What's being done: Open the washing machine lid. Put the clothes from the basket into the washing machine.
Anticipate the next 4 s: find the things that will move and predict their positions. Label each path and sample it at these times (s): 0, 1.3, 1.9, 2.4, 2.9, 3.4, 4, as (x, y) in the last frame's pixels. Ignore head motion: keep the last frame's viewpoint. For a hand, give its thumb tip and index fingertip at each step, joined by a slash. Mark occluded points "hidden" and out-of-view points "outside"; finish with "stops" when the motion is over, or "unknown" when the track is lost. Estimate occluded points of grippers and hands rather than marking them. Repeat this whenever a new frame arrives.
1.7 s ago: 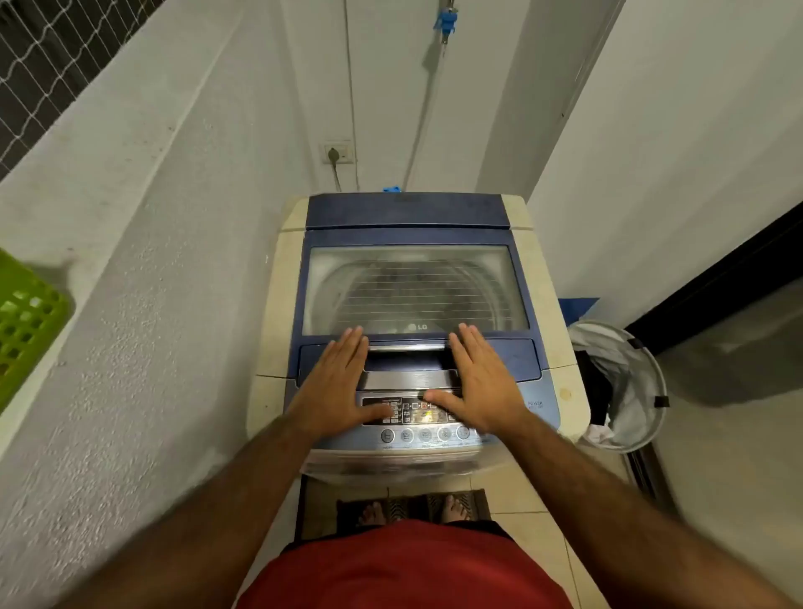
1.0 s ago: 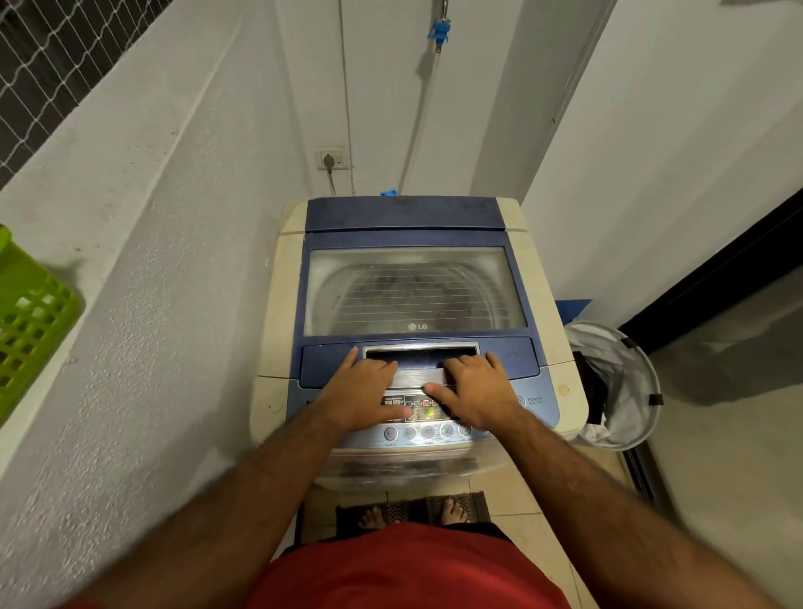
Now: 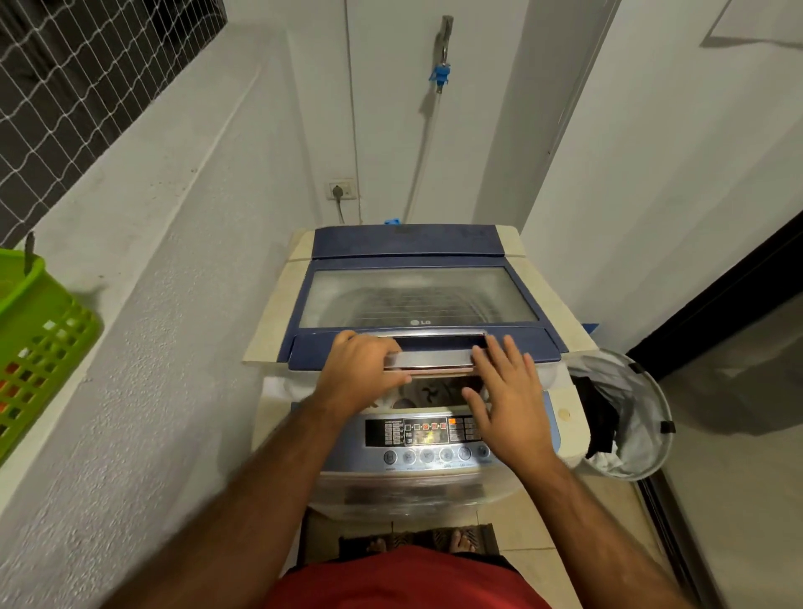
washing machine lid: (418, 299) (409, 206) (407, 202) (409, 204) (400, 203) stops
left hand: (411, 367)/(400, 353) (402, 192)/(371, 102) (396, 173)/(371, 82) (389, 182)/(371, 84) (416, 268)/(381, 213) (603, 393)/(558, 340) (742, 450)/(683, 404)
right hand: (465, 387)/(475, 347) (435, 177)/(473, 99) (440, 158)/(465, 81) (448, 184)/(474, 111) (481, 249)/(513, 202) (629, 411)/(663, 379) (714, 482)/(737, 467)

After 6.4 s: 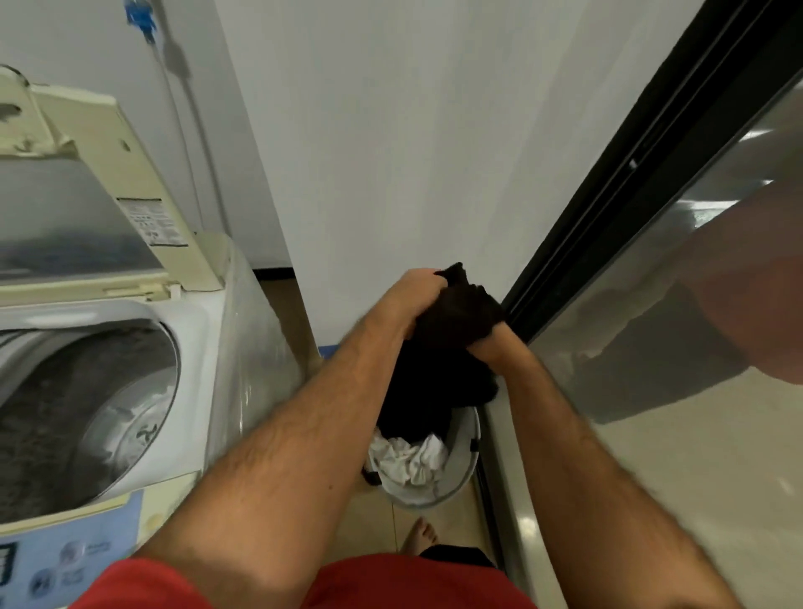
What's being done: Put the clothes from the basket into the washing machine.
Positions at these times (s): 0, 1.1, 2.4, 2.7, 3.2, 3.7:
bundle of black clothes: (442, 352) (465, 282) (496, 218) (526, 178) (555, 214) (505, 206)
left hand: (443, 288)/(454, 287) (444, 228)/(458, 225) (450, 205)/(474, 214) (416, 243)/(457, 283) (462, 192)/(492, 207) (359, 203)/(404, 245)
right hand: (439, 319)/(439, 310) (436, 278)/(459, 210) (489, 197)/(488, 188) (526, 142)/(519, 146) (555, 191)/(532, 197) (488, 187)/(485, 194)

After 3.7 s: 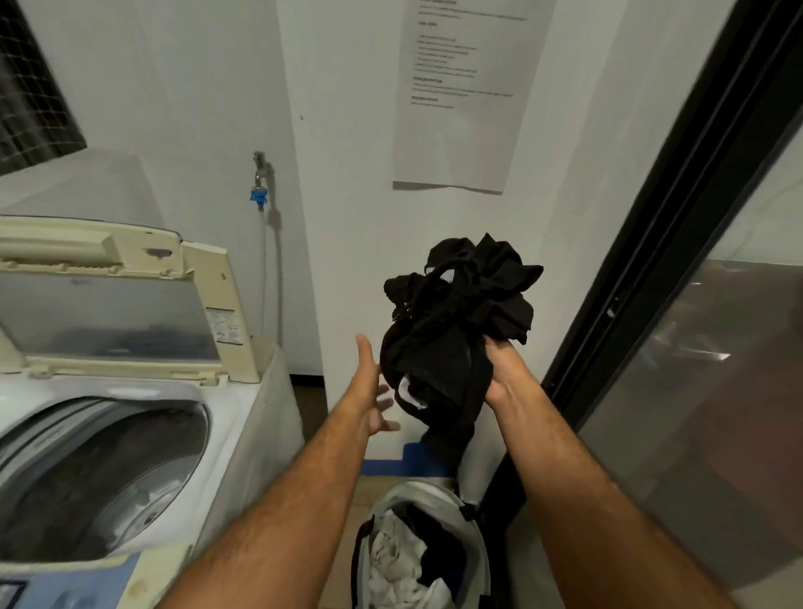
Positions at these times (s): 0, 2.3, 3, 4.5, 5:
bundle of black clothes: (454, 337) (119, 498) (109, 514) stops
white cloth: (395, 552) (395, 552) (395, 552) (393, 530) (419, 519)
left hand: (362, 325)/(401, 361) (78, 460)/(68, 477) (231, 412)/(238, 394) (388, 533)/(389, 545) (388, 497)/(396, 518)
right hand: (461, 322)/(453, 327) (156, 468)/(188, 472) (300, 433)/(303, 438) (394, 550)/(401, 549) (439, 513)/(435, 518)

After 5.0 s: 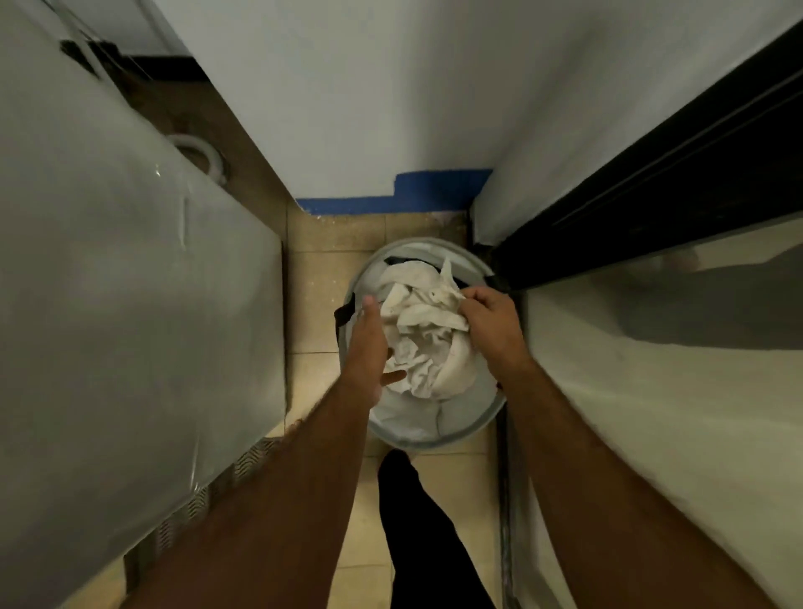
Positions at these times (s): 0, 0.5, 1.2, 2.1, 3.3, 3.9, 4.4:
white cloth: (427, 326) (424, 151) hidden outside hidden hidden hidden
left hand: (368, 292)/(387, 309) (397, 118)/(428, 144) unknown
right hand: (460, 306)/(453, 316) (537, 140)/(511, 45) unknown

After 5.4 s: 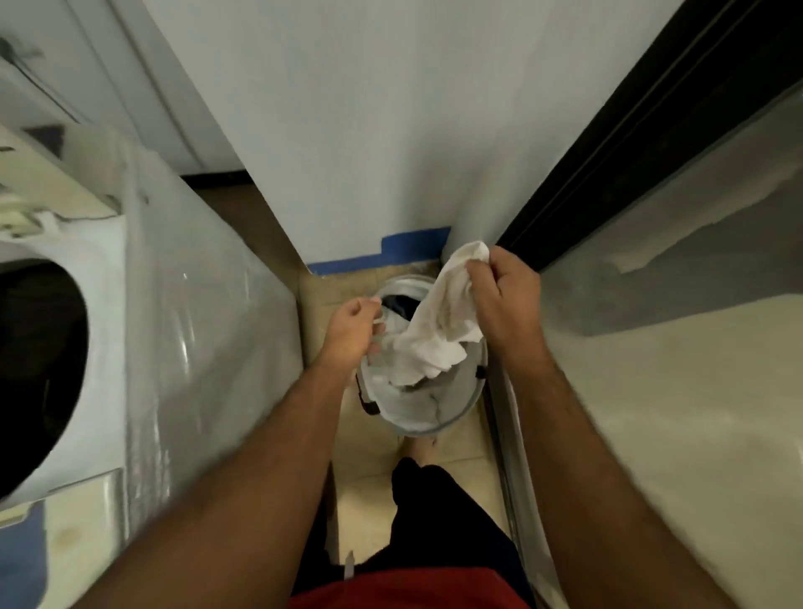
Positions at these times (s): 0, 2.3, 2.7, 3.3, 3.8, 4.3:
white garment: (439, 320) outside hidden outside outside outside
left hand: (377, 297)/(384, 307) outside outside/(19, 125) outside outside outside

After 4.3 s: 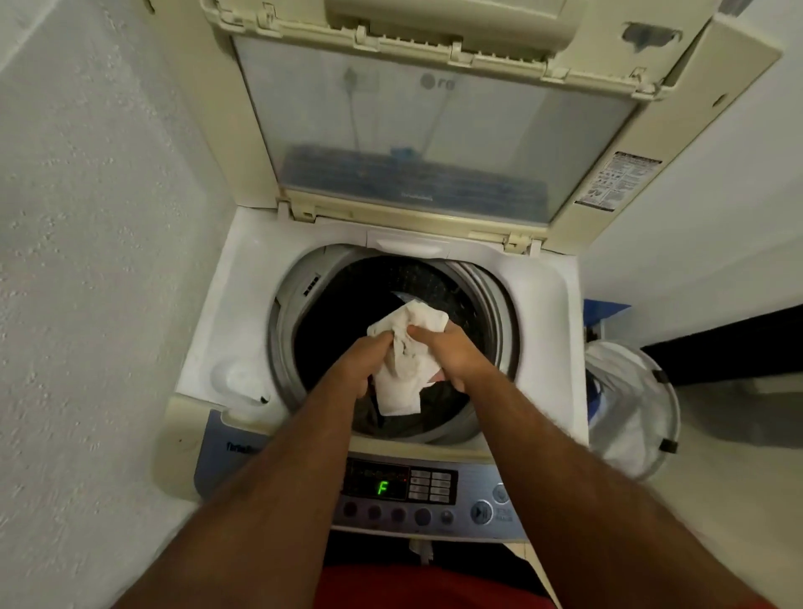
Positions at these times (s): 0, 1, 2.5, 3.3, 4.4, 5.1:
white garment: (567, 409) (567, 409) (566, 384) (718, 401) outside outside
left hand: (394, 329)/(389, 347) (651, 326)/(654, 322) (586, 382)/(575, 395) (682, 386)/(670, 393) outside outside
right hand: (408, 329)/(408, 326) (695, 334)/(687, 339) (570, 406)/(571, 410) (760, 387)/(750, 386) outside outside

